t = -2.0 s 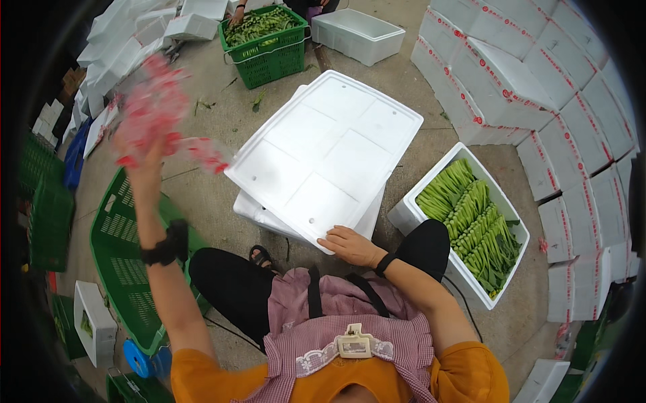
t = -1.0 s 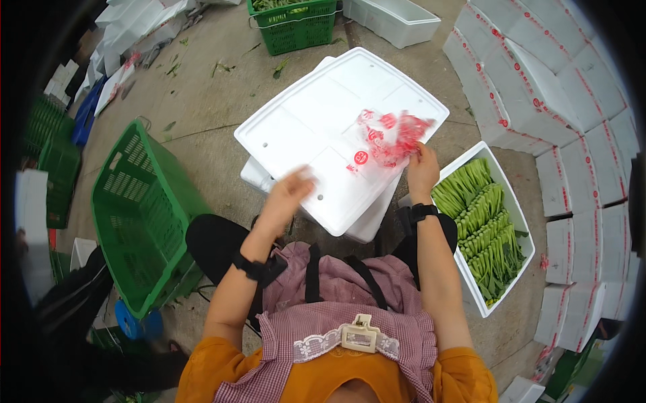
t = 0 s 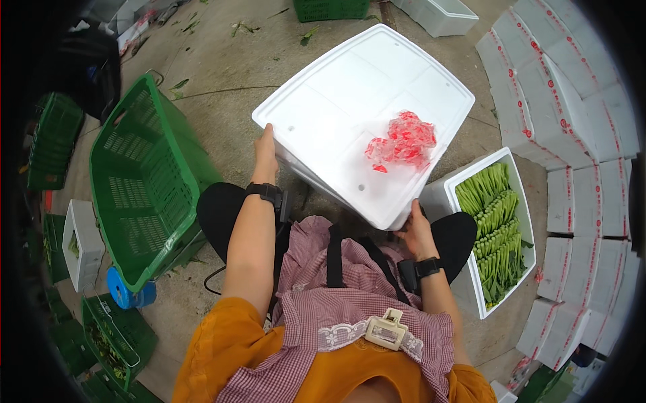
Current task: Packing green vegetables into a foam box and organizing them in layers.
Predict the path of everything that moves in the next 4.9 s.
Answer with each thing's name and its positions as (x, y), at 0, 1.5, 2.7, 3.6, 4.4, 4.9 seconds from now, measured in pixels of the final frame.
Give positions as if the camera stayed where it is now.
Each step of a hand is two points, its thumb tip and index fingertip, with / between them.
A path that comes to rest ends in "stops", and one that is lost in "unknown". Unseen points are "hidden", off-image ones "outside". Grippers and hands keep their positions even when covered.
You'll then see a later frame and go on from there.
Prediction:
white foam lid: (365, 121) (447, 60) outside hidden hidden hidden
crumpled red-printed tape: (404, 142) (560, 114) (419, 27) hidden hidden hidden
empty white foam box: (328, 186) (367, 46) hidden hidden hidden hidden
left hand: (270, 123)/(268, 135) (324, 46)/(375, 64) (180, 87)/(228, 101) unknown
right hand: (414, 200)/(402, 204) (550, 216)/(545, 202) (534, 88)/(503, 79) unknown

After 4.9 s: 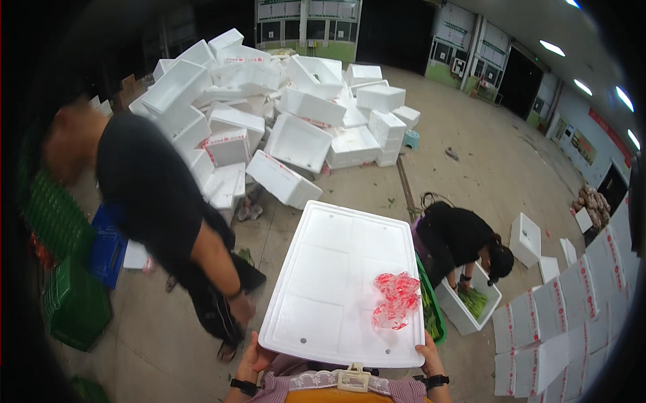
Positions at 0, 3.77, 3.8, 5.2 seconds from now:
left hand: (252, 331)/(277, 326) (223, 155)/(246, 149) (230, 159)/(256, 156) (353, 394)/(351, 384)
right hand: (417, 348)/(419, 330) (172, 354)/(174, 368) (182, 353)/(184, 366) outside

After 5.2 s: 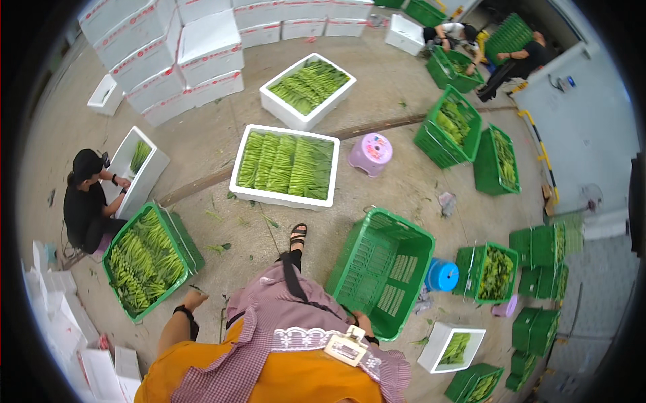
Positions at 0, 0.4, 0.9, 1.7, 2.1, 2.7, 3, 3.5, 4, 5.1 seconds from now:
empty green plastic crate: (384, 272) (384, 272) (384, 272) (384, 272) (384, 272) (371, 279) (374, 277) (374, 276) (374, 266) (379, 265)
left hand: (209, 297)/(203, 299) (279, 188)/(274, 182) (322, 195)/(317, 197) (411, 184)/(419, 193) (387, 234)/(390, 241) (357, 235)/(361, 247) (354, 236)/(359, 247) (354, 228)/(361, 245) (363, 216)/(364, 225) (368, 237)/(371, 246)
right hand: (347, 317)/(351, 311) (372, 236)/(368, 235) (388, 140)/(381, 154) (407, 131)/(405, 139) (394, 150)/(385, 155) (333, 166)/(325, 166) (331, 167)/(324, 166) (324, 170)/(319, 169) (325, 165)/(321, 164) (323, 172)/(322, 173)

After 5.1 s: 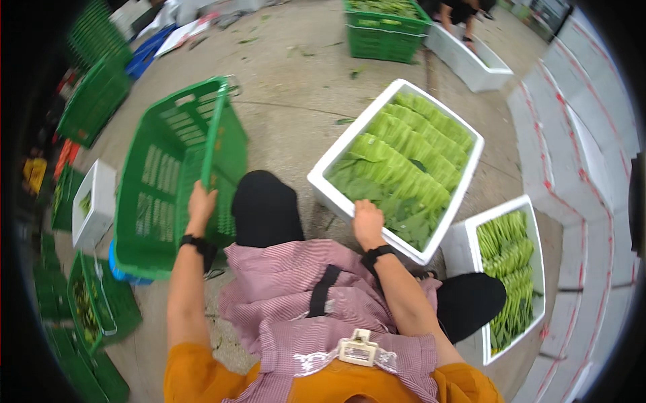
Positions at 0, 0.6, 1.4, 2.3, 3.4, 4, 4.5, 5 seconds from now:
empty green plastic crate: (180, 176) (193, 163) (171, 154) (183, 168) stops
foam box of layered greens: (400, 166) (411, 171) (404, 166) (402, 170) (368, 184) stops
left hand: (214, 191)/(202, 182) (206, 191)/(198, 183) (182, 167)/(175, 158) (330, 183)/(325, 177) (343, 184)/(347, 173) (379, 191)/(380, 188) (231, 142)/(212, 149) (356, 220)/(361, 217)
right hand: (358, 211)/(358, 209) (366, 241)/(370, 231) (442, 231)/(459, 225) (437, 242)/(442, 245) (405, 205)/(409, 204) (448, 177)/(444, 179) (390, 258)/(391, 254) (443, 206)/(442, 198)

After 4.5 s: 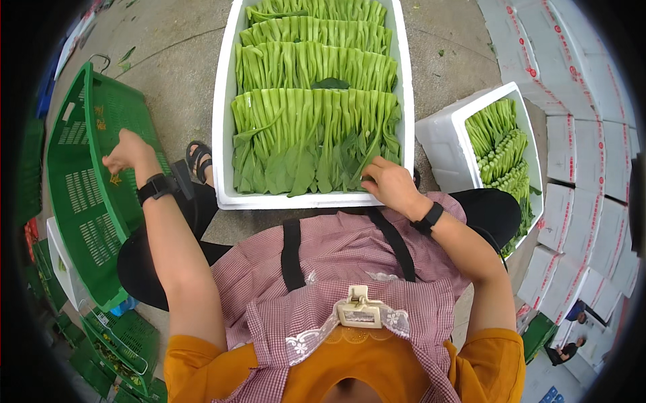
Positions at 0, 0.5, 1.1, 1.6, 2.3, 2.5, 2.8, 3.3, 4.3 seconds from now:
left hand: (129, 124)/(115, 145) (312, 145)/(317, 139) (315, 150)/(317, 146) (149, 118)/(138, 122) (355, 186)/(363, 177) (354, 184)/(359, 179) (354, 181)/(354, 179) (330, 236)/(321, 230) (357, 188)/(357, 185)
right hand: (368, 182)/(367, 176) (426, 107)/(423, 96) (361, 183)/(362, 181) (456, 120)/(456, 116) (389, 182)/(391, 182) (386, 179)/(389, 181) (389, 179)/(393, 180) (410, 166)/(410, 162) (428, 155)/(423, 141)

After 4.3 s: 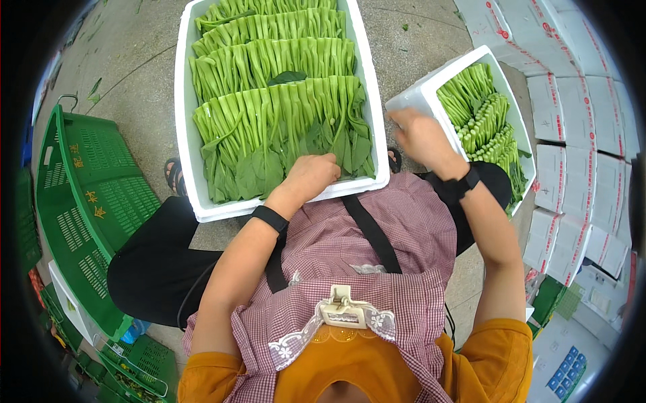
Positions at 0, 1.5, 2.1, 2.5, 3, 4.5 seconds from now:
left hand: (334, 177)/(334, 175) (269, 138)/(265, 131) (135, 121)/(151, 103) (78, 260)/(98, 225) (67, 251)/(75, 212) (152, 173)/(141, 189)
right hand: (401, 132)/(394, 118) (364, 161)/(364, 162) (306, 20)/outside (166, 228)/(167, 210) (258, 99)/(259, 93) (221, 99)/(225, 101)

